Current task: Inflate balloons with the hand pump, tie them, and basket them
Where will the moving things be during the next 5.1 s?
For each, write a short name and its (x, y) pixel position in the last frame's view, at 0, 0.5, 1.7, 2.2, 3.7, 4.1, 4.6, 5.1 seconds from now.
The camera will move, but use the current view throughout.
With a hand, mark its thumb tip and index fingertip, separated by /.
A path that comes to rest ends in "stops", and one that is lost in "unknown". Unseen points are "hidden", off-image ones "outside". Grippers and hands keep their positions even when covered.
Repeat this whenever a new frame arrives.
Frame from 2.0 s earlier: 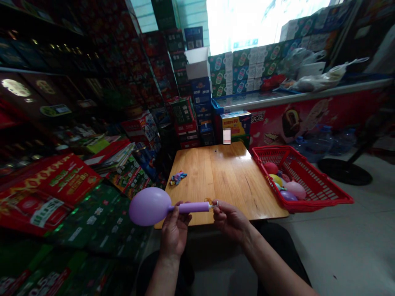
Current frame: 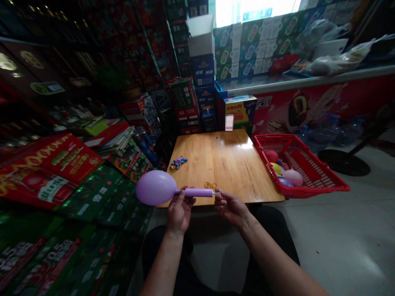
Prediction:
purple balloon with pink print: (157, 187) (156, 187) (151, 190) (152, 189) (168, 191) (169, 202) (171, 210) (193, 227)
purple hand pump: (199, 192) (197, 195) (197, 198) (216, 177) (212, 179) stops
left hand: (183, 191)/(185, 187) (183, 193)/(184, 189) (175, 191)/(176, 190) (168, 198)/(169, 195) (187, 201)/(189, 196) (195, 209)/(196, 203) (192, 219)/(189, 208) (195, 219)/(193, 209)
right hand: (221, 192)/(218, 190) (217, 193)/(213, 192) (208, 198)/(207, 197) (221, 177)/(221, 177) (188, 203)/(189, 210) (195, 202)/(194, 207) (193, 207)/(196, 214) (195, 211)/(195, 217)

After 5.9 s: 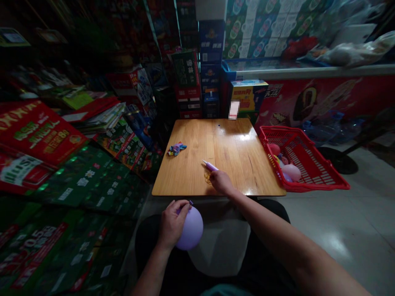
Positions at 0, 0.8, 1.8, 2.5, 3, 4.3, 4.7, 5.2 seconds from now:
purple balloon with pink print: (188, 228) (190, 222) (202, 226) (199, 220) (192, 229) (195, 223) (196, 214) (207, 228)
yellow rubber band: hidden (205, 171) (203, 193) (198, 199) (196, 201) (195, 200) (197, 202) (197, 199)
left hand: (189, 205)/(192, 205) (187, 200)/(189, 200) (198, 196)/(199, 194) (194, 197)/(193, 193) (197, 204)/(198, 202) (196, 202)/(193, 195) (196, 203)/(196, 199) (192, 201)/(192, 200)
right hand: (211, 178)/(210, 181) (206, 168)/(206, 168) (203, 190)/(209, 191) (201, 199)/(203, 201) (197, 201)/(200, 203) (198, 200)/(199, 203) (197, 204)/(198, 207) (203, 201)/(202, 196)

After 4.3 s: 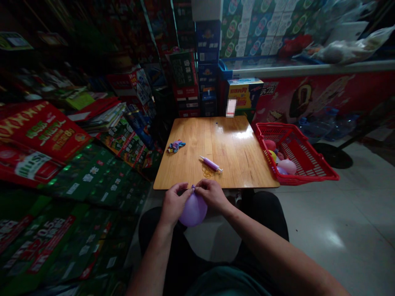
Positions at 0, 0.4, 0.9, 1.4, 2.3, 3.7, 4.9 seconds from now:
purple balloon with pink print: (193, 208) (193, 199) (203, 212) (198, 215) (198, 219) (264, 162) (277, 152)
left hand: (193, 190)/(191, 184) (194, 191)/(194, 188) (190, 189)/(190, 189) (193, 193)/(194, 192) (195, 194)/(194, 192) (278, 156)/(274, 147) (293, 154)/(292, 147)
right hand: (196, 189)/(196, 191) (194, 191)/(196, 194) (200, 188)/(199, 184) (199, 188)/(200, 186) (201, 186)/(202, 187) (296, 154)/(294, 154) (312, 159)/(312, 159)

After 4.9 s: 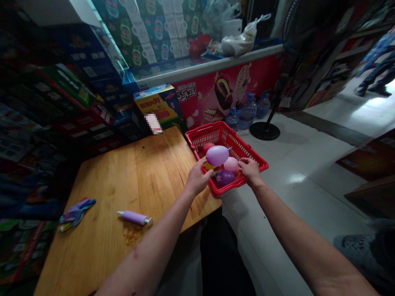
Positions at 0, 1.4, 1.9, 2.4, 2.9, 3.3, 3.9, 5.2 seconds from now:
purple balloon with blue print: hidden hidden (18, 239) (27, 229) (35, 219) (65, 217) (77, 219) (50, 230)
left hand: (212, 171)/(210, 161) outside (36, 269)/(51, 271) unknown
right hand: (238, 163)/(238, 160) (174, 256)/(174, 256) (116, 219)/(115, 222) (120, 201)/(120, 204) (119, 203)/(119, 206) (102, 215)/(104, 200) (106, 210)/(105, 213) (110, 222)/(112, 220)

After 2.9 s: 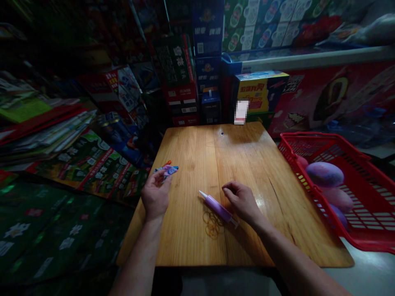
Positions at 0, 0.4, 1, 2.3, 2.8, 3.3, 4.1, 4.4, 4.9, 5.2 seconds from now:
purple hand pump: (218, 209) (218, 209) (218, 209) (213, 202) (211, 203) (208, 204) (206, 201) stops
purple balloon with blue print: (169, 170) (201, 185) (203, 191) (176, 187) (178, 186) (189, 188) (185, 188) (187, 188) (181, 187) (179, 184)
left hand: (172, 175)/(167, 170) (193, 186)/(191, 184) (197, 188)/(192, 185) (187, 188)/(185, 185) (189, 189)/(187, 187) (193, 192)/(191, 185) (190, 192)/(189, 186) (191, 193)/(191, 189) (187, 191)/(185, 186) (187, 190)/(185, 183)
right hand: (226, 189)/(222, 191) (214, 195)/(214, 179) (215, 190)/(212, 193) (215, 206)/(214, 204) (213, 208)/(211, 203) (209, 205)/(206, 203) (211, 210)/(209, 202) (210, 209)/(208, 202) stops

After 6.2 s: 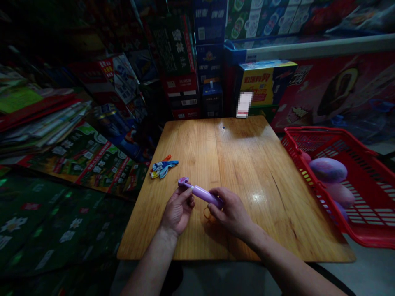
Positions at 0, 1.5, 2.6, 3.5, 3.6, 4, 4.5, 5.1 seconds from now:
purple hand pump: (207, 197) (204, 195) (200, 186) (190, 181) (199, 186) (189, 181) (184, 179) (199, 186)
purple balloon with blue print: (184, 182) (178, 184) (163, 182) (150, 179) (160, 183) (147, 182) (147, 181) (164, 181)
left hand: (192, 191)/(188, 183) (189, 190)/(189, 185) (182, 186)/(183, 178) (171, 181)/(172, 173) (179, 185)/(180, 176) (171, 183)/(172, 174) (169, 182)/(170, 174) (179, 182)/(181, 176)
right hand: (212, 205)/(210, 197) (211, 203)/(207, 194) (224, 188)/(219, 185) (231, 184)/(228, 181) (224, 188)/(221, 185) (231, 184)/(229, 180) (233, 181)/(232, 178) (225, 186)/(223, 182)

